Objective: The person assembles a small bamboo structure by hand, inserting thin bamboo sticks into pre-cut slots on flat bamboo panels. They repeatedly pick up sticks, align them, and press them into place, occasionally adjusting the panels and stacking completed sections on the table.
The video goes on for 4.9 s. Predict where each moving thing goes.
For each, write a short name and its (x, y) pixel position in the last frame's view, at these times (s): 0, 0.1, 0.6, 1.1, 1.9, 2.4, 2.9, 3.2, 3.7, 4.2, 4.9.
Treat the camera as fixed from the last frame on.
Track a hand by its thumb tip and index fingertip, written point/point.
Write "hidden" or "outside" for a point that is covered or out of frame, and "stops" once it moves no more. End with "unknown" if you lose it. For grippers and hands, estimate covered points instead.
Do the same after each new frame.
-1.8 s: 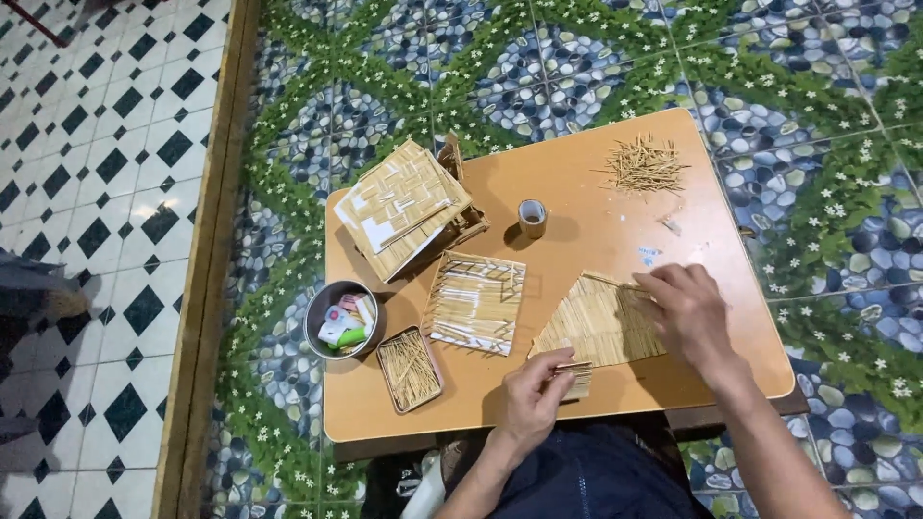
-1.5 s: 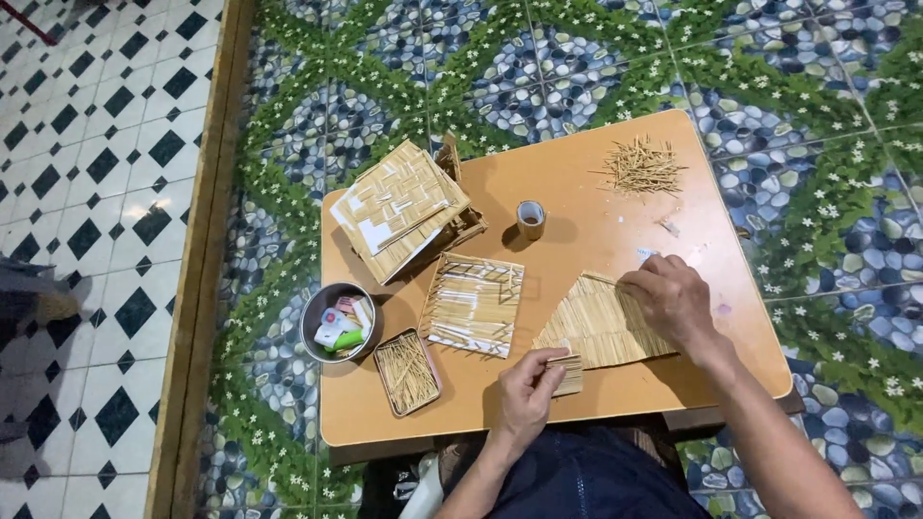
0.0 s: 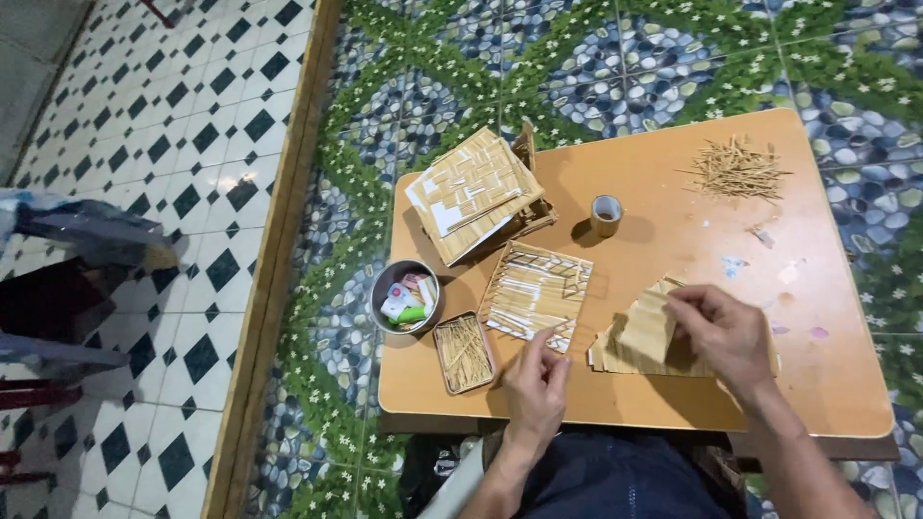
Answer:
small bamboo stick panel: (649, 326) (641, 309) (615, 273) stops
checker-weave bamboo panel: (469, 182) (469, 182) (469, 182) (466, 179) (572, 113) (597, 130) (531, 149) (520, 182) (555, 197) (696, 101) (620, 82)
large rectangular bamboo panel: (483, 216) (483, 216) (483, 216) (474, 224) (469, 194) (471, 192) (456, 193) (513, 247) (566, 266) (676, 192) (620, 170)
bamboo roof structure: (531, 202) (531, 202) (531, 202) (531, 202) (531, 202) hidden hidden hidden hidden (493, 206) (494, 202)
left hand: (564, 354)/(556, 333) (558, 349)/(546, 326) (440, 230)/(419, 216) (459, 228)/(429, 209) (442, 220)/(398, 203) (440, 214)/(433, 203) (441, 173)/(436, 155) (482, 213)/(450, 169) (497, 218)/(481, 170) (447, 213)/(438, 224) (446, 229)/(442, 205)
right hand: (672, 305)/(669, 299) (663, 287)/(660, 286) (593, 238)/(591, 233) (513, 195)/(524, 191) (636, 137)/(647, 109) (653, 155)/(668, 131) (597, 168)/(605, 139) (578, 200)/(597, 164) (605, 208)/(610, 175) (736, 124)/(758, 90) (652, 94)/(676, 66)

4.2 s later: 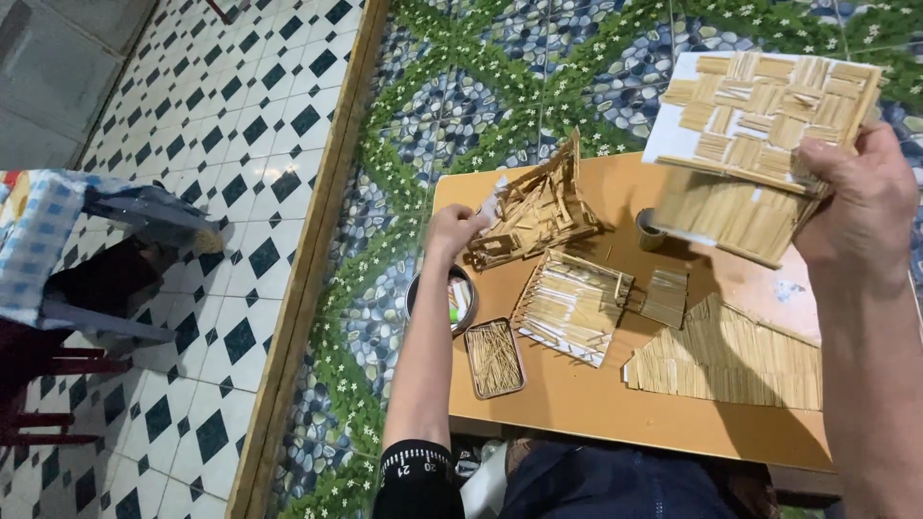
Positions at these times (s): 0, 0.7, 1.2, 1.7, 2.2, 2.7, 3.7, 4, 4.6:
checker-weave bamboo panel: (761, 120) (679, 96) (694, 93) (692, 84) (600, 98) (504, 190) (496, 207) stops
large rectangular bamboo panel: (733, 213) (674, 188) (693, 181) (689, 171) (613, 172) (501, 231) (504, 244) stops
bamboo roof structure: (534, 213) (535, 210) (545, 209) (542, 205) (452, 188) (370, 207) (423, 205) (425, 211) (413, 215)
left hand: (487, 218)/(477, 228) (484, 233)/(482, 209) (523, 219)/(502, 187) (489, 204)/(502, 207) (410, 194)/(417, 192) (342, 218)/(342, 216) (394, 223)/(395, 213) (396, 231)/(394, 220) (387, 239)/(384, 224)
right hand: (805, 146)/(832, 111) (713, 111)/(742, 82) (728, 110)/(757, 78) (724, 103)/(752, 69) (619, 117)/(649, 82) (519, 196)/(526, 179) (581, 185)/(582, 188) (577, 183)/(578, 187) (498, 336)/(495, 333)

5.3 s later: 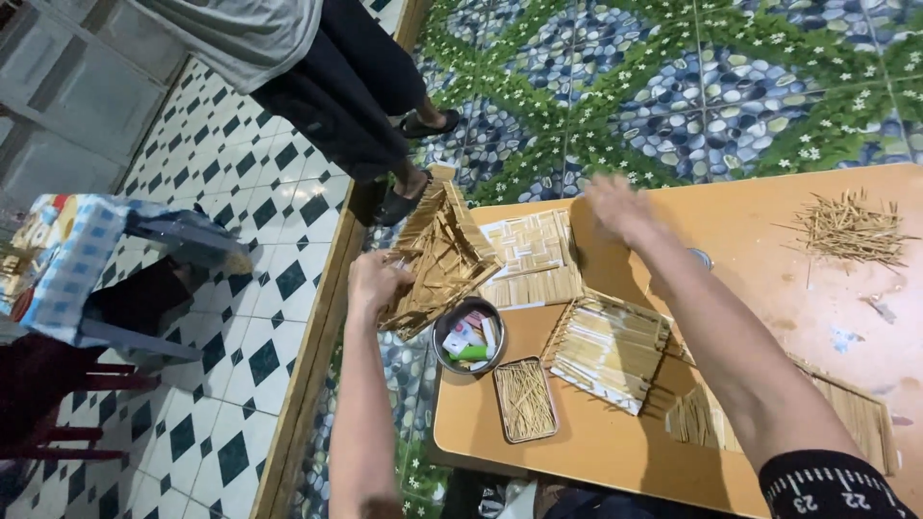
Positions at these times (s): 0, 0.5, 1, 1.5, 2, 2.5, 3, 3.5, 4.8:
bamboo roof structure: (437, 259) (443, 263) (450, 264) (459, 262) (463, 262) (480, 267) (517, 279) (480, 279) (548, 290)
bamboo platform with railings: (610, 350) (610, 350) (610, 350) (610, 350) (610, 350) (643, 323) (715, 234) stops
small cylindrical roll: (699, 259) (690, 267) (619, 240) stops
left hand: (410, 282)/(403, 264) (411, 287)/(406, 272) (417, 285)/(411, 276) (434, 287)/(428, 277) (430, 284)/(425, 276) (443, 287)/(436, 278) (483, 292)/(471, 260) (442, 298)/(433, 288) (506, 302)/(506, 285)
right hand: (605, 208)/(588, 196) (674, 298)/(651, 242) (616, 245)/(607, 229) (646, 302)/(647, 302) (682, 197)/(690, 193) (709, 308)/(690, 288) (792, 215)/(790, 238) (561, 320)/(568, 326) (766, 257)/(751, 241)

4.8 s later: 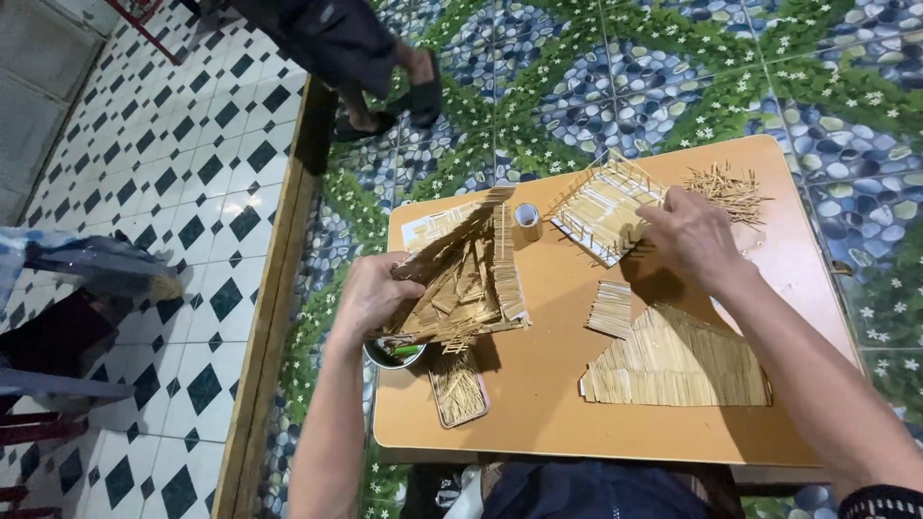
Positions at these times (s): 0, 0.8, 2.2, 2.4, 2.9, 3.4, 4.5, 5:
checker-weave bamboo panel: (433, 228) (433, 228) (433, 228) (433, 228) (433, 228) (435, 229) (466, 246) (478, 214)
bamboo roof structure: (461, 277) (433, 284) (399, 204) (390, 209) (395, 221) (380, 229) (399, 225) (392, 223)
bamboo platform with railings: (610, 209) (596, 203) stops
small cylindrical roll: (526, 221) (526, 221) (555, 349) (553, 362) (557, 368) stops
left hand: (422, 293)/(421, 276) (394, 302)/(394, 282) (366, 233)/(365, 223) (355, 241)/(352, 231) (362, 252)/(357, 241) (351, 259)/(343, 248) (366, 254)/(359, 245) (360, 253)/(353, 244)
right hand: (654, 227)/(640, 214) (575, 242)/(574, 239) (561, 368)/(542, 338) (559, 383)/(537, 348) (507, 274)/(510, 265) (469, 251)/(463, 201) (499, 248)/(493, 227) (512, 214)/(524, 190)

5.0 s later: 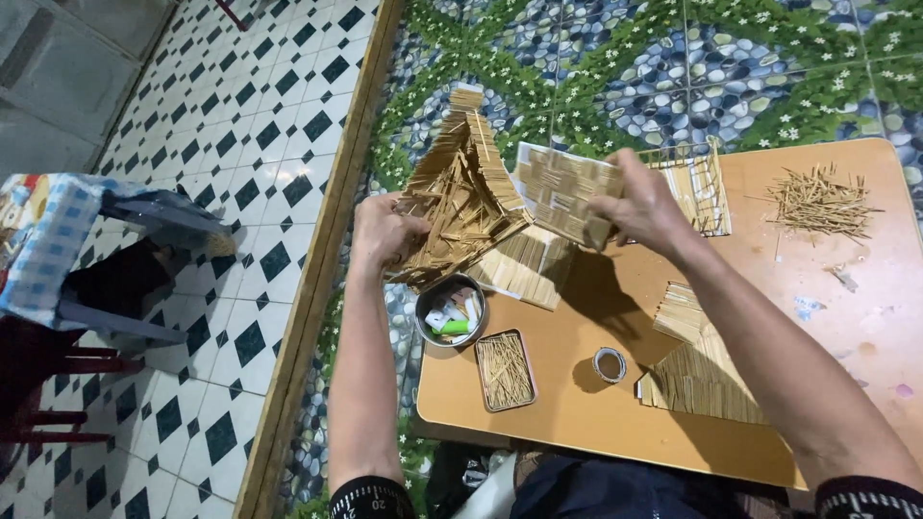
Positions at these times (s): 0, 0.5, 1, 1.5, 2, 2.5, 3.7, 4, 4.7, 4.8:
checker-weave bamboo panel: (568, 195) (660, 307) (682, 326) stops
large rectangular bamboo panel: (522, 265) (522, 265) (522, 265) (529, 253) (528, 252) (531, 258) (729, 258) (757, 267) (759, 280) (758, 279)
bamboo roof structure: (459, 199) (474, 202) (471, 199) (462, 197) (466, 198) (483, 197) (511, 188) (522, 213) (529, 220) (535, 222)
left hand: (424, 226)/(418, 217) (438, 225)/(437, 208) (439, 228)/(433, 210) (433, 231)/(427, 216) (436, 231)/(430, 216) (457, 229)/(454, 210) (476, 204)/(459, 182) (487, 226)/(484, 217) (488, 245)/(472, 212) (534, 258)/(524, 174)
right hand: (587, 200)/(602, 176) (698, 290)/(696, 292) (567, 212)/(570, 210) (559, 214)/(563, 208) (571, 226)/(570, 219) (570, 253)/(578, 232) (782, 301)/(795, 293) (811, 310)/(832, 302) (775, 295)/(792, 274) (777, 279)/(773, 266)

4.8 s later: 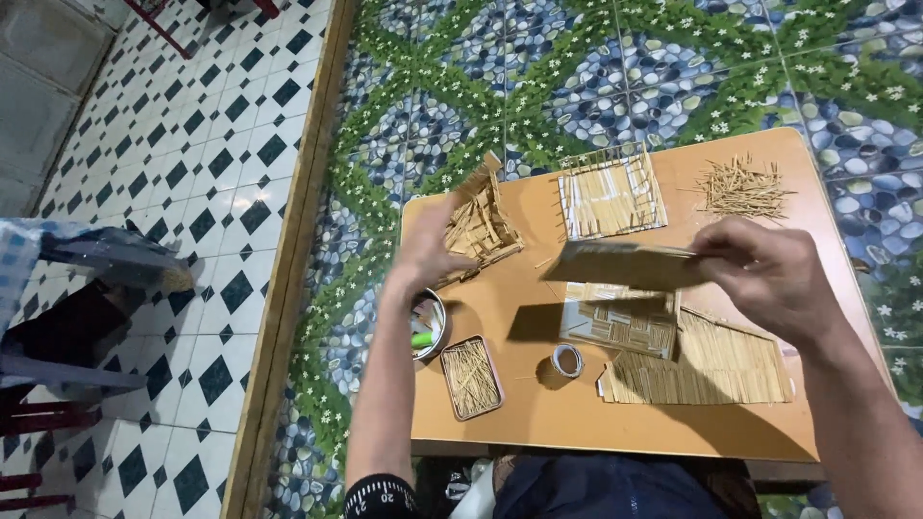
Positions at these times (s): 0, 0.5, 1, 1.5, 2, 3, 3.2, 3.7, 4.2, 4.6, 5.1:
large rectangular bamboo panel: (629, 265) (602, 268) (582, 270) (555, 249) (552, 258) (566, 279) (555, 268) (504, 261) stops
thin bamboo stick: hidden hidden hidden (631, 284) (639, 282) (576, 228) (645, 199) (620, 269) (596, 334) (600, 328) (604, 336)
left hand: (483, 264)/(466, 184) (520, 265)/(559, 267) (548, 308)/(543, 318) (523, 298)/(520, 313) (525, 297)/(524, 287) (540, 309)/(530, 331) (526, 296)/(522, 292) (465, 275)/(430, 250) (599, 334)/(593, 318) (587, 323)/(589, 318) (604, 336)/(593, 301)
right hand: (699, 263)/(694, 251) (654, 218)/(650, 214) (616, 215)/(613, 202) (614, 315)/(624, 285) (648, 279)/(655, 250) (597, 215)/(599, 222) (653, 199)/(652, 194) (666, 266)/(665, 267) (591, 339)/(588, 341) (607, 333)/(602, 328) (612, 331)/(599, 311)

